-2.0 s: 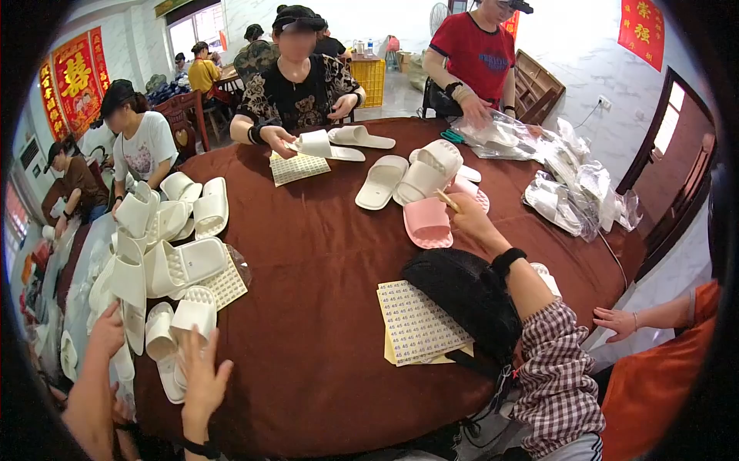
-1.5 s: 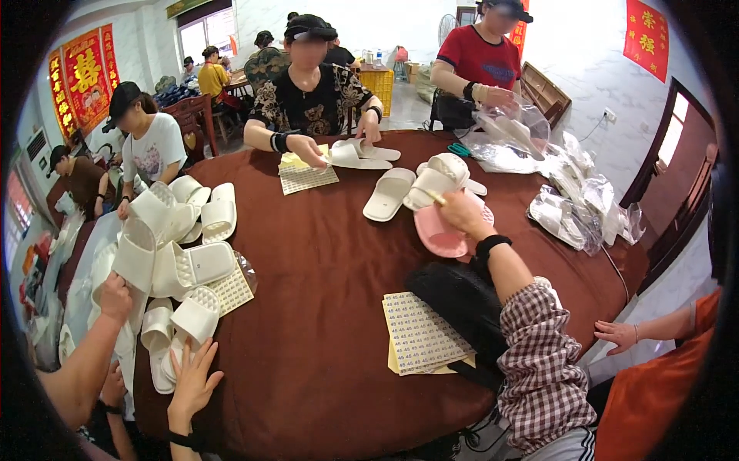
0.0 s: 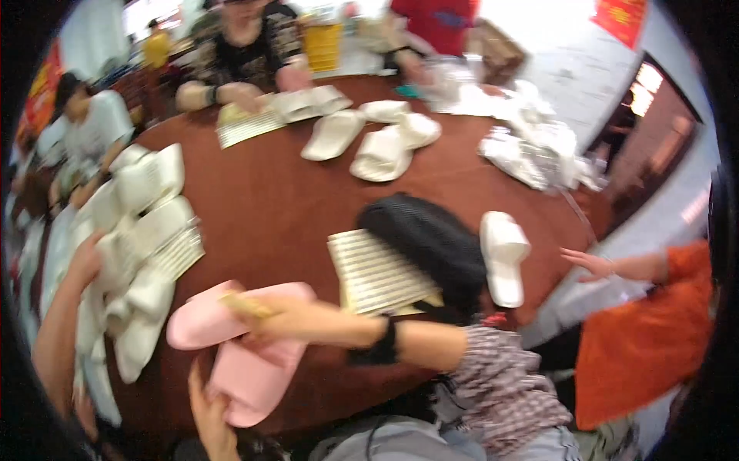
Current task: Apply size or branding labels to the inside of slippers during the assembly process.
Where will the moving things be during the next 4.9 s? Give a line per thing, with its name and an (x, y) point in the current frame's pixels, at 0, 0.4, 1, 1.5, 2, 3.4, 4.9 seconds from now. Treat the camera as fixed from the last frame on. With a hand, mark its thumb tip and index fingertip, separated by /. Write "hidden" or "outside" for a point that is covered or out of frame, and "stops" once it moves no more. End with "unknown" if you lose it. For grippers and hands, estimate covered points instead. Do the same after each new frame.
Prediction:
pink slipper (left foot): (254, 375) (267, 383) (250, 358) (250, 364) (245, 358) stops
pink slipper (right foot): (219, 313) (271, 328) (296, 336) (290, 328) stops
small folded strip of size stickers: (245, 305) (280, 286) (333, 313) (342, 372) (315, 415) hidden (355, 317)
left hand: (225, 397)/(199, 360) (211, 384)/(193, 352) (224, 298)/(229, 281) (256, 360)/(239, 314) (324, 438)/(270, 396) (298, 426)/(301, 409) (372, 269)/(380, 258)
right hand: (243, 328)/(223, 311) (285, 300)/(278, 287) (332, 325)/(341, 317) (352, 379)/(335, 361) (339, 415)/(312, 392) (285, 387)/(279, 382) (407, 312)/(413, 308)

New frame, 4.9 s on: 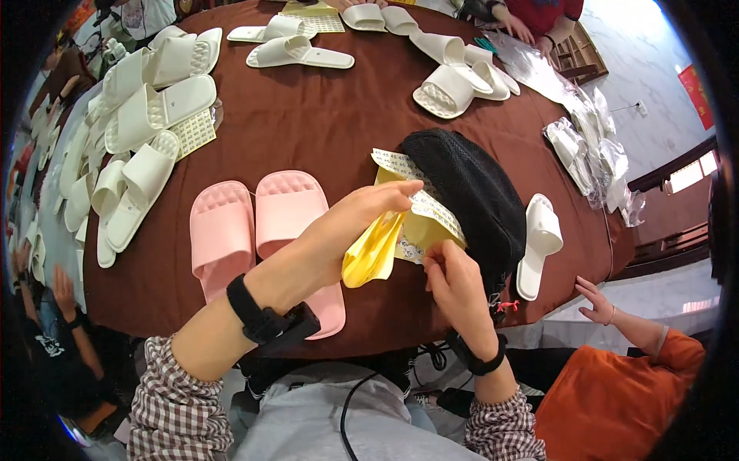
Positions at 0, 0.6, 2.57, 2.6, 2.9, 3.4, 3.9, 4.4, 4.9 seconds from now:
small folded strip of size stickers: (372, 248) (232, 303) (310, 313) (310, 315) (302, 351) (298, 353) (296, 359) (318, 356) (347, 315)
round size 45 sticker: hidden hidden hidden hidden (333, 296) (316, 293) (313, 294) (338, 270) (338, 270)
left hand: (412, 196)/(420, 190) (246, 231)/(284, 211) (300, 342)/(303, 309) (301, 343)/(303, 310) (275, 366)/(296, 347) (278, 366)/(294, 348) (285, 362)/(291, 356) (310, 355)/(315, 308) (313, 337)/(318, 292)
right hand: (426, 262)/(432, 259) (424, 255)/(431, 251) (323, 333)/(318, 325) (324, 333)/(319, 325) (339, 299)/(339, 293) (336, 306)/(324, 292) (341, 321)/(321, 294) (334, 363)/(323, 299) (357, 315)/(331, 286)

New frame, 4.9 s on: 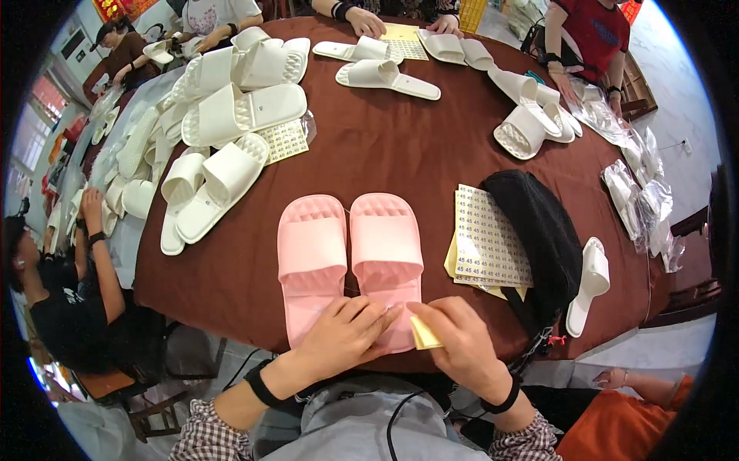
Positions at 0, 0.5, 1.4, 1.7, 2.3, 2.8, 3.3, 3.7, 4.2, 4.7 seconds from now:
pink slipper (left foot): (312, 265) (313, 258) (352, 260) stops
pink slipper (right foot): (386, 260) (385, 261) (419, 251) (417, 242) stops
small folded strip of size stickers: (424, 333) (396, 340) (429, 335) (403, 348) (378, 325) (388, 320) (372, 324) (364, 333) (362, 342) (360, 339)
left hand: (382, 351)/(397, 310) (352, 356)/(362, 325) (374, 354)/(365, 309) (383, 356)/(396, 335) (354, 338)/(351, 307) (364, 346)/(357, 310) (369, 349)/(360, 311) (376, 361)/(357, 332) (375, 363)/(352, 336) (367, 358)/(351, 334)
right hand: (431, 334)/(415, 305) (408, 339)/(391, 305) (429, 345)/(426, 294) (404, 357)/(401, 293) (400, 347)/(395, 310) (405, 340)/(403, 301) (381, 345)/(373, 325) (372, 349)/(370, 334) stops

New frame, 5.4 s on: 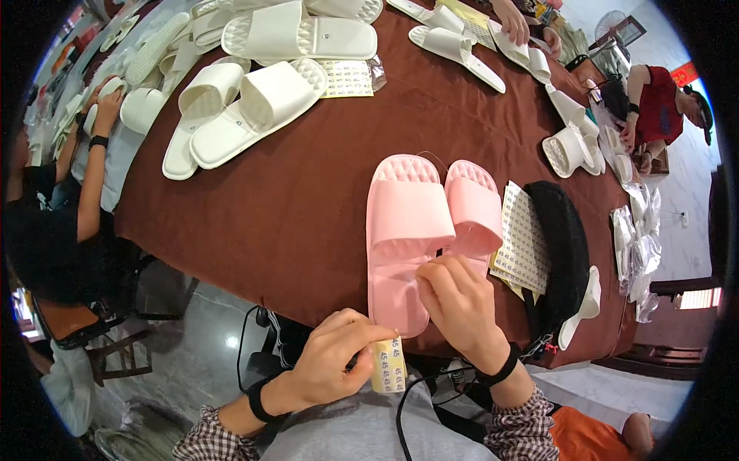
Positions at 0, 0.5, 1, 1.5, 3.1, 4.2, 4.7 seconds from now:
pink slipper (left foot): (405, 230) (405, 230) (405, 230) (405, 230) (352, 238) (201, 34) (171, 51)
pink slipper (right foot): (473, 219) (473, 219) (473, 219) (473, 219) (431, 223) (235, 57) (198, 68)
small folded strip of size stickers: (388, 365) (386, 360) (391, 346) (453, 338) (533, 317) (594, 226) (616, 208)
round size 45 sticker: (463, 277) (463, 277) (463, 277) (463, 277) (422, 266) hidden hidden
round size 45 sticker: (418, 275) (408, 278) (410, 279) (410, 279) (351, 268) hidden hidden
left hand: (366, 347)/(389, 332) (369, 345)/(389, 329) (368, 331)/(382, 311) (425, 351)/(449, 327) (397, 222)/(414, 162) (146, 66)/(124, 84) (169, 68)/(164, 66)
right hand: (428, 286)/(428, 275) (426, 305)/(419, 283) (432, 314)/(420, 285) (428, 356)/(418, 311) (517, 313)/(520, 294) (573, 212)/(586, 203) (607, 207)/(614, 199)

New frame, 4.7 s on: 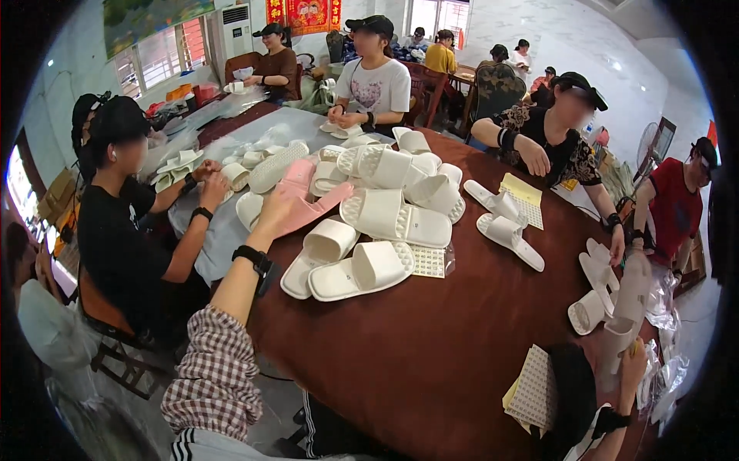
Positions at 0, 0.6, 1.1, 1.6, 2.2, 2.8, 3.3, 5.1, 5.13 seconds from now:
pink slipper (right foot): (314, 207) (326, 226) stops
small folded strip of size stickers: (634, 347) (475, 423) (512, 355) (492, 348) (498, 347) (469, 412) (483, 382) (537, 445) (538, 445)
white slipper (left foot): hidden (477, 342) (484, 342) (463, 350) (438, 344) (455, 340) (429, 349) (453, 365) (453, 365)
white slipper (right foot): hidden (432, 398) (437, 382) (400, 435) (437, 403) (435, 395) (461, 394) (480, 378) (480, 378)
left hand: (292, 197)/(286, 191) (400, 382)/(412, 342) (458, 435)/(486, 385) (423, 446)/(420, 427) (442, 409)/(434, 361) (411, 361)/(430, 328) (401, 400)/(404, 351) (459, 444)/(483, 422) (464, 442)/(489, 421)
right hand: (625, 349)/(633, 339) (471, 411)/(462, 403) (495, 365)/(508, 336) (473, 360)/(491, 323) (479, 355)/(501, 330) (442, 419)/(483, 381) (476, 399)/(480, 355) (520, 442)/(526, 440) (522, 443)/(528, 440)

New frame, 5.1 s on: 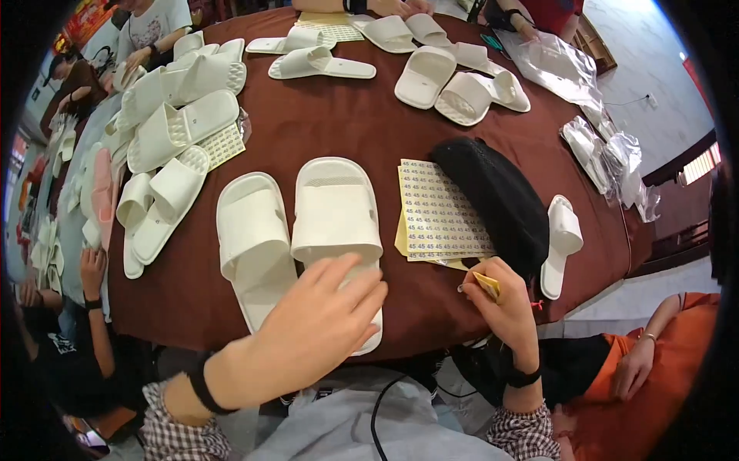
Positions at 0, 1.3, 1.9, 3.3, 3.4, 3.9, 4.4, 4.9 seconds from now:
small folded strip of size stickers: (486, 285) (453, 257) hidden (501, 286) (497, 285) (430, 322) (377, 303) (375, 306)
left hand: (368, 330)/(379, 290) (413, 261)/(429, 219) (410, 293)/(439, 264) (386, 326)/(404, 300) (373, 342)/(390, 317) (399, 346)/(388, 305) (359, 310)/(349, 281) (364, 321)/(379, 294)
right hand: (462, 289)/(469, 283) (445, 259)/(453, 250) (449, 263)/(455, 258) (491, 259)/(479, 252) (511, 253)/(495, 250) (451, 291)/(407, 262) (390, 330)/(405, 270) (397, 321)/(400, 282)

